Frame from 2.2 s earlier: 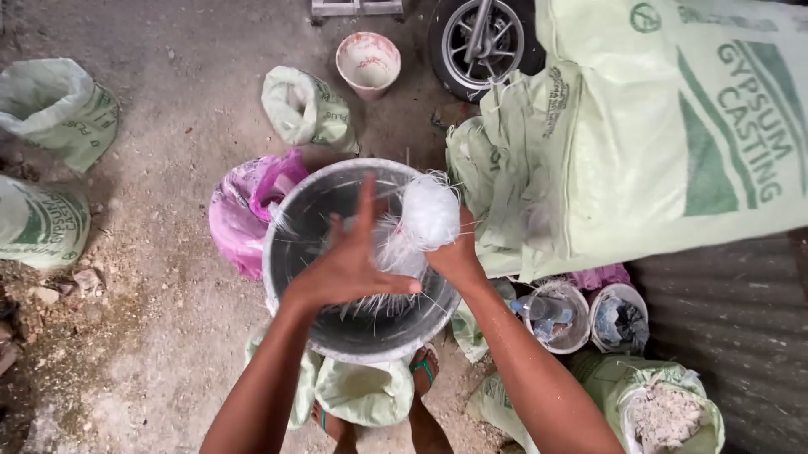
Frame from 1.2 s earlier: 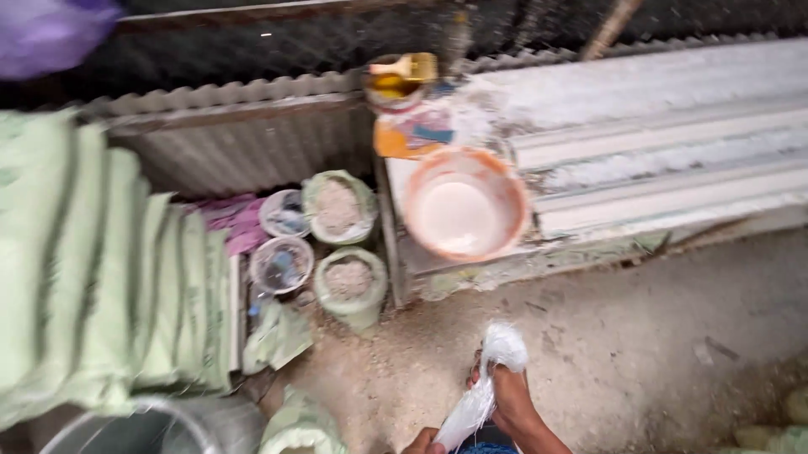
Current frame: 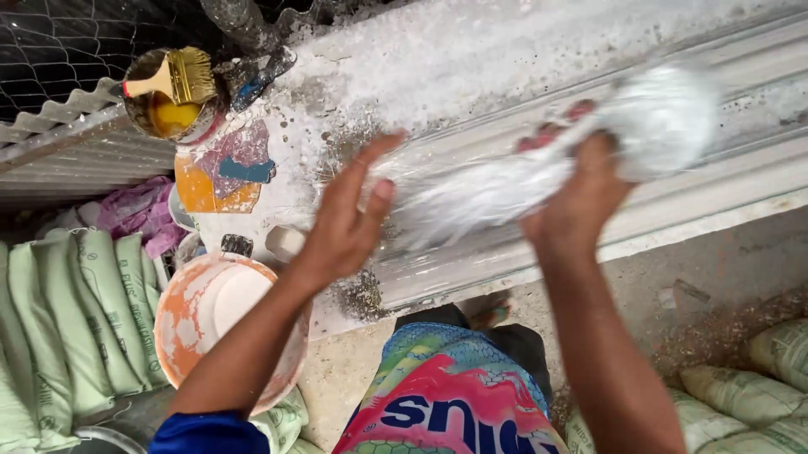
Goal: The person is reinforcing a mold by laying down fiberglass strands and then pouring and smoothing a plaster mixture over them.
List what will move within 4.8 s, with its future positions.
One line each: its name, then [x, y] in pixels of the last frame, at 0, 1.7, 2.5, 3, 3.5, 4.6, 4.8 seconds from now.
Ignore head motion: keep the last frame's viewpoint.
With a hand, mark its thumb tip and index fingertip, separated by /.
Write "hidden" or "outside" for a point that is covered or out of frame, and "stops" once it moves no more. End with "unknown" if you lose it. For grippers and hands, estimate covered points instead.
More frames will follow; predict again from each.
bundle of white fiberglass strands: [581, 154] hidden outside outside outside outside outside
left hand: [386, 177]/[403, 139] [484, 165]/[447, 171] [716, 113]/[702, 117] [760, 80]/[727, 63] [710, 98]/[679, 91] outside outside

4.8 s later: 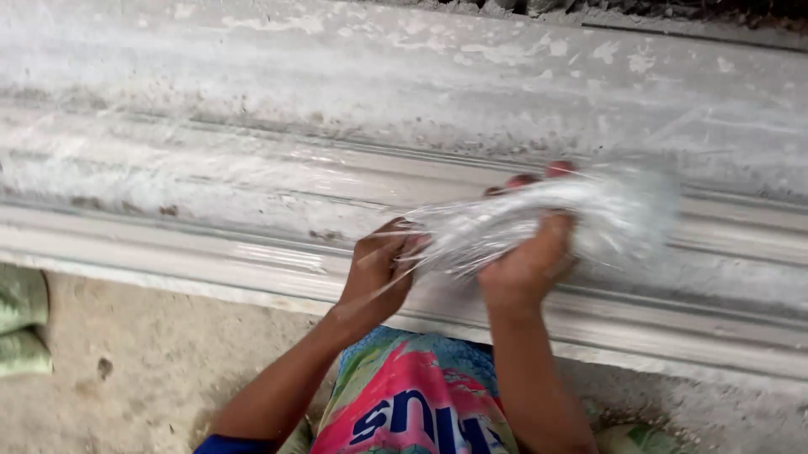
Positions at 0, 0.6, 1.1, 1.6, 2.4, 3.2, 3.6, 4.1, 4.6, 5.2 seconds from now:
bundle of white fiberglass strands: [555, 214] [752, 196] [761, 225] outside outside outside outside outside outside outside
left hand: [401, 241]/[418, 237] [466, 248]/[490, 246] [501, 246]/[509, 245] [587, 265]/[602, 273] [638, 229]/[586, 207] [722, 274]/[754, 274] outside outside outside outside
right hand: [573, 192]/[577, 174] [798, 170]/[804, 147] outside/[801, 169] outside outside outside outside outside outside outside

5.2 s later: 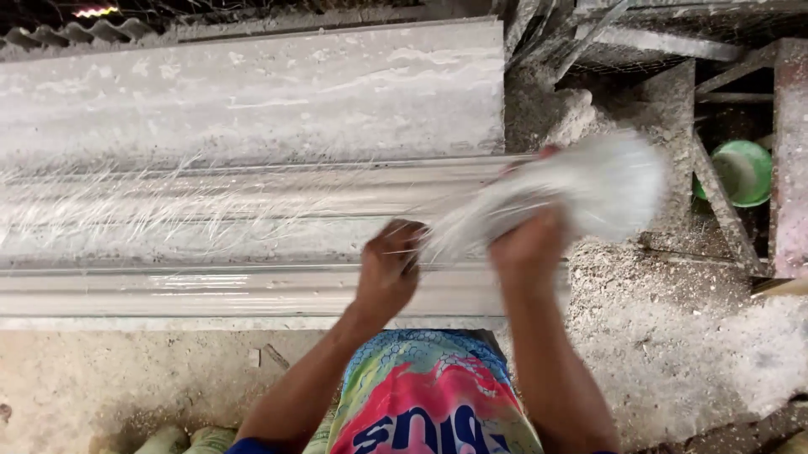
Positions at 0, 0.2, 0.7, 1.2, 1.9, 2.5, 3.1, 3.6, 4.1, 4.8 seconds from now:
bundle of white fiberglass strands: [545, 192] [739, 143] [768, 159] outside outside outside outside [633, 178] [435, 198] outside
left hand: [408, 254]/[429, 240] [361, 203]/[358, 210] [452, 211]/[442, 220] [492, 207]/[496, 211] [558, 194]/[546, 200] [569, 212]/[555, 216] [490, 176]/[481, 166] [443, 224]/[449, 232] [226, 202]/[205, 190] outside
right hand: [550, 186]/[540, 157] outside [782, 158]/[758, 149] outside outside outside outside [704, 177]/[674, 116] [454, 179]/[465, 151] outside

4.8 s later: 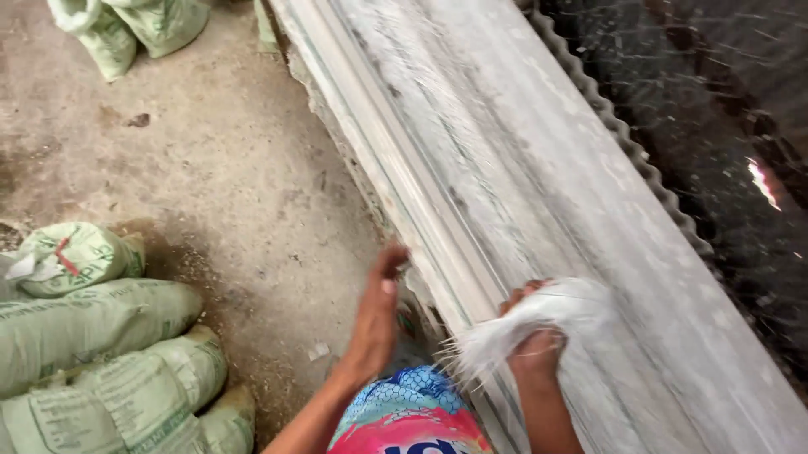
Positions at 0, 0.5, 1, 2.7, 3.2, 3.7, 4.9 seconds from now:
bundle of white fiberglass strands: [537, 318] [361, 92] [383, 33] outside [388, 26] [384, 24] [390, 43]
left hand: [391, 285]/[398, 251] [313, 103]/[317, 106] outside outside outside outside outside
right hand: [557, 296]/[552, 289] [377, 81]/[383, 75] [396, 31]/[406, 27] [297, 4]/outside [402, 19]/[418, 13] [367, 82]/[368, 81] [411, 40]/[397, 36]

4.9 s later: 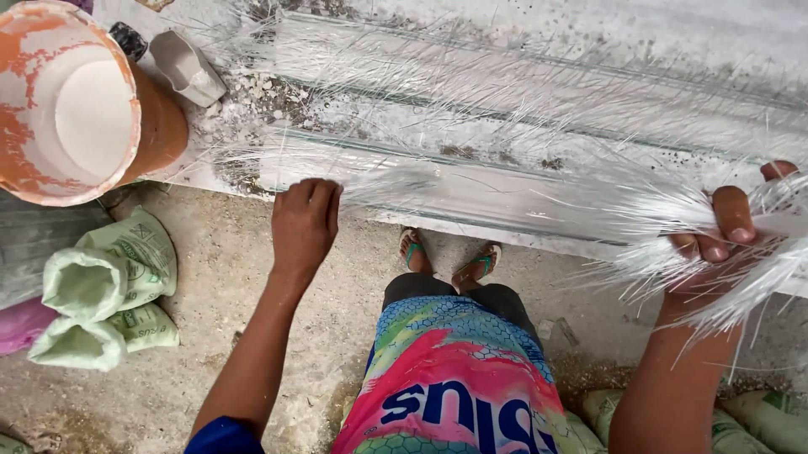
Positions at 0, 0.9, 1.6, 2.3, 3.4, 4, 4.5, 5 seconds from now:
bundle of white fiberglass strands: [732, 233] [784, 231] outside outside outside outside outside outside
left hand: [337, 191]/[335, 189] [449, 189]/[445, 176] [507, 223]/[512, 220] [510, 219]/[502, 221] [662, 251]/[653, 256] [742, 279]/[721, 281] outside outside
right hand: [792, 221]/[749, 225] [770, 195]/[751, 190] outside outside outside outside outside outside

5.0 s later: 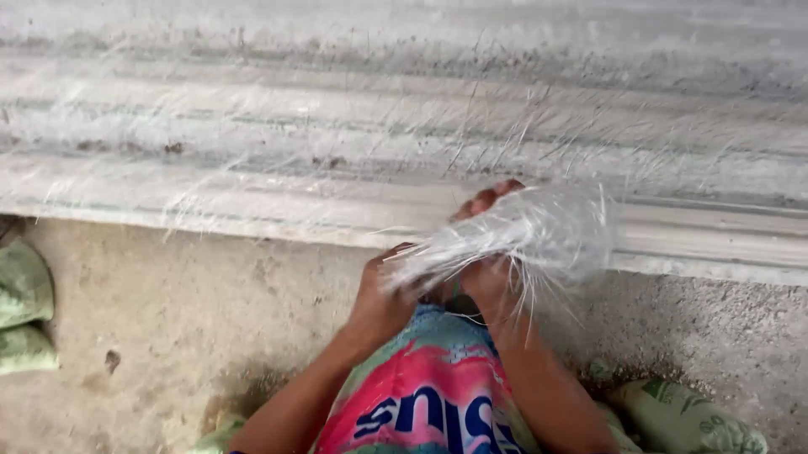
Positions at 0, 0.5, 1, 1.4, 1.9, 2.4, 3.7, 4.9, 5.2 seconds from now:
bundle of white fiberglass strands: [518, 233] [595, 255] [778, 259] outside [781, 258] outside outside outside outside
left hand: [419, 250]/[434, 241] [411, 245]/[409, 229] [431, 232]/[409, 209] [532, 256]/[527, 257] [659, 266]/[659, 270] [513, 226]/[501, 226] [685, 244]/[655, 219] [673, 239]/[669, 235] outside
right hand: [563, 230]/[567, 176] [648, 252]/[668, 201] [789, 249]/[790, 199] outside [791, 233]/[769, 187] outside outside outside outside

